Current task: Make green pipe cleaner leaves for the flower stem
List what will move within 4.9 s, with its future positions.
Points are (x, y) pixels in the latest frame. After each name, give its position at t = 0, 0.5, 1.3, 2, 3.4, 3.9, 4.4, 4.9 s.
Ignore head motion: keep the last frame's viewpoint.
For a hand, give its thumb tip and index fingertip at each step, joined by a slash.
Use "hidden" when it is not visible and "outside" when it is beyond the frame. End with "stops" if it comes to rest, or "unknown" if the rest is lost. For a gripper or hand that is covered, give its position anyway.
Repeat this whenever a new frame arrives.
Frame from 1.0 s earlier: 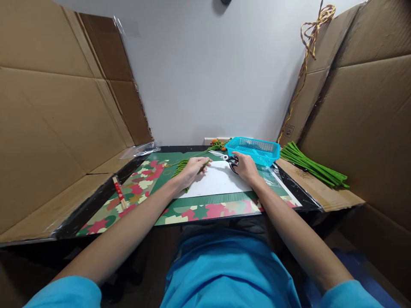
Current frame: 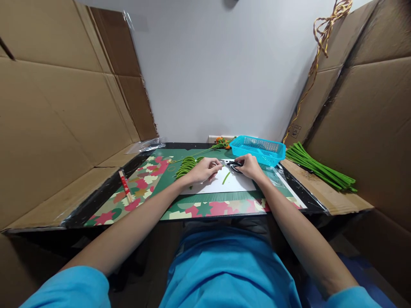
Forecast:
short green pipe cleaner piece: (220, 163) (221, 164) (221, 165) (227, 165) (226, 162) (227, 158) (224, 162) (224, 162)
left hand: (224, 166)/(221, 170) (221, 166)/(221, 166) (227, 166)/(222, 165) (231, 175)/(228, 157) (227, 163)/(225, 157) (226, 159)/(223, 161) (228, 162)/(222, 164) (228, 162)/(224, 164)
right hand: (236, 167)/(233, 161) (237, 169)/(233, 165) (221, 166)/(221, 171) (224, 159)/(226, 160) (226, 163)/(226, 160) (226, 160)/(223, 160) (223, 166)/(220, 172) (220, 166)/(220, 173)

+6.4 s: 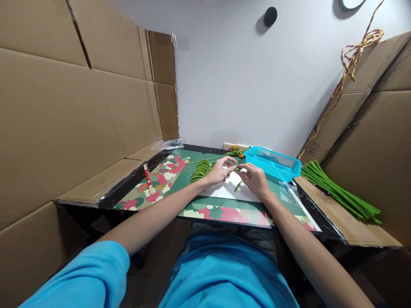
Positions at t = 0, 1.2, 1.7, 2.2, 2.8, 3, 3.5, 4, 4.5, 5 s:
left hand: (240, 167)/(236, 165) (240, 167)/(234, 162) (239, 167)/(234, 159) (242, 169)/(235, 161) (240, 166)/(232, 160) stops
right hand: (236, 172)/(235, 169) (239, 168)/(238, 173) (238, 170)/(238, 172) (241, 171)/(243, 177) (238, 169)/(239, 170) (240, 168)/(238, 168) (239, 169)/(236, 170) (238, 166)/(239, 171) (237, 166)/(237, 167) (241, 165)/(236, 168)

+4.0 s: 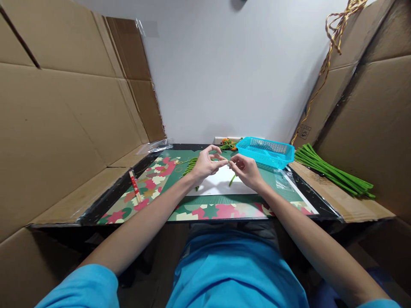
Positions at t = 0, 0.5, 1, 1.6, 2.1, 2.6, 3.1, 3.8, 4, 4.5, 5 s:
short green pipe cleaner piece: (229, 162) (228, 158) (228, 158) (228, 162) (229, 160) (231, 158) (232, 162) (238, 196) (238, 195) (240, 205) (241, 203)
left hand: (232, 162)/(220, 153) (230, 158)/(222, 154) (230, 158)/(222, 153) (233, 164)/(225, 158) (233, 162)/(225, 157) (233, 159)/(230, 155) (234, 159)/(228, 168) (235, 202)/(233, 206) (236, 196)/(234, 203) (236, 210)/(240, 219) (241, 200)/(236, 211)
right hand: (228, 162)/(231, 167) (227, 162)/(227, 163) (230, 160)/(227, 164) (231, 156)/(227, 162) (228, 160)/(229, 165) (232, 158)/(233, 164) (231, 161)/(231, 166) (239, 195)/(244, 203) (243, 197)/(241, 202) (240, 202)/(244, 211) (245, 205)/(245, 212)

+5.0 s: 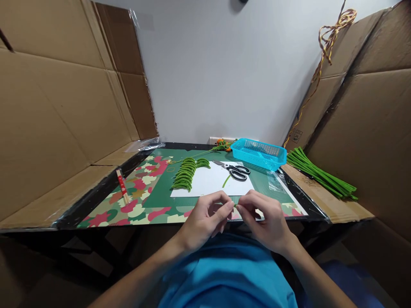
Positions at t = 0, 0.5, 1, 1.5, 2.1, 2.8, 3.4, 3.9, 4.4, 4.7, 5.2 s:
short green pipe cleaner piece: (235, 205) (232, 206) (229, 197) (233, 208) (227, 198) (226, 195) stops
left hand: (235, 202)/(230, 214) (232, 204)/(227, 212) (230, 195)/(226, 203) (229, 212)/(231, 220) (226, 196)/(223, 203) (226, 198)/(221, 203) (226, 197)/(226, 205) (224, 198)/(224, 206) (224, 200)/(219, 210) (225, 203)/(218, 213) (224, 199)/(219, 209)
right hand: (239, 207)/(239, 215) (232, 206)/(235, 216) (235, 198)/(230, 202) (233, 206)/(238, 215) (233, 199)/(229, 204) (226, 195)/(225, 201) (229, 194)/(227, 195) (228, 194)/(227, 189) (226, 197)/(222, 196) (227, 199)/(224, 203) (227, 197)/(224, 199)

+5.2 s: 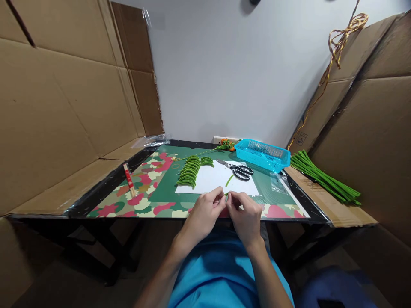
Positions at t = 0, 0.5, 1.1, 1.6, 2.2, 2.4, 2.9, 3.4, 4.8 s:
short green pipe cleaner piece: (227, 194) (225, 192) (226, 194) (216, 176) (215, 173) (215, 174) (211, 177) (211, 177) hidden
long green pipe cleaner: hidden hidden hidden hidden hidden hidden (320, 148) (231, 145) (250, 154)
left hand: (227, 197)/(222, 206) (228, 195)/(224, 198) (225, 194)/(224, 197) (218, 178)/(216, 180) (213, 171)/(212, 174) (214, 171)/(215, 174) (209, 161)/(216, 156) (209, 153)/(213, 149) (249, 175)/(248, 180)
right hand: (230, 195)/(227, 197) (229, 196)/(226, 197) (228, 195)/(225, 197) (288, 176)/(281, 180) (308, 169)/(306, 171) (309, 170)/(309, 173) (327, 158)/(329, 155) (233, 151)/(231, 151) (256, 139)/(242, 148)

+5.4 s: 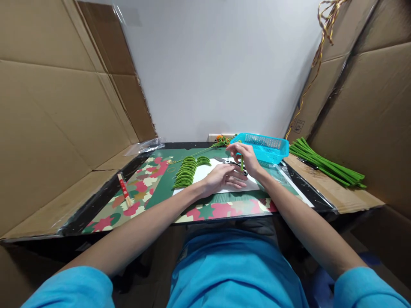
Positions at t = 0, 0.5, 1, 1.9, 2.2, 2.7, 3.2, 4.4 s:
long green pipe cleaner: (242, 158) (240, 151) (235, 139) (239, 142) (233, 145) (234, 146) (233, 147) (237, 148)
left hand: (241, 166)/(242, 173) (235, 162)/(234, 169) (217, 150)/(220, 157) (233, 164)/(231, 171) (237, 168)/(233, 176) (239, 173)/(234, 179) (238, 175)/(234, 178) (239, 185)/(237, 187)
right hand: (233, 144)/(228, 153) (243, 139)/(239, 136) (242, 136)/(239, 146) (242, 138)/(240, 144) (237, 139)/(234, 147) (235, 143)/(234, 150) (232, 147)/(233, 148) (241, 145)/(232, 149)

